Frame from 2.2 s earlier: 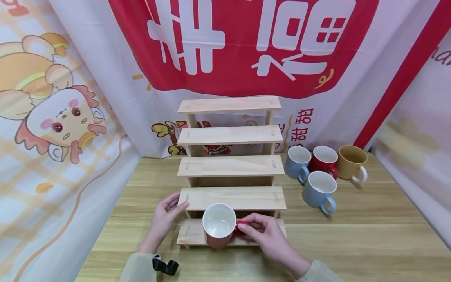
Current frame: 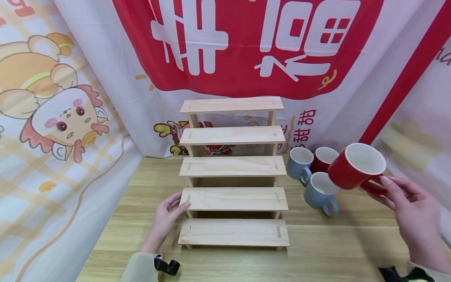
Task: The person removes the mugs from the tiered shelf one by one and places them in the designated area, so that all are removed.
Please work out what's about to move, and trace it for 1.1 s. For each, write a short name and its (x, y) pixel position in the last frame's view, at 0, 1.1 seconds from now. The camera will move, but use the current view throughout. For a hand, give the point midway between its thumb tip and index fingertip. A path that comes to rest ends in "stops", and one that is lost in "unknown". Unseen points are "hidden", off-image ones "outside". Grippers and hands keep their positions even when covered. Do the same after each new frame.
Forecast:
red mug with white interior: (357, 167) (356, 188)
right hand: (376, 178) (367, 194)

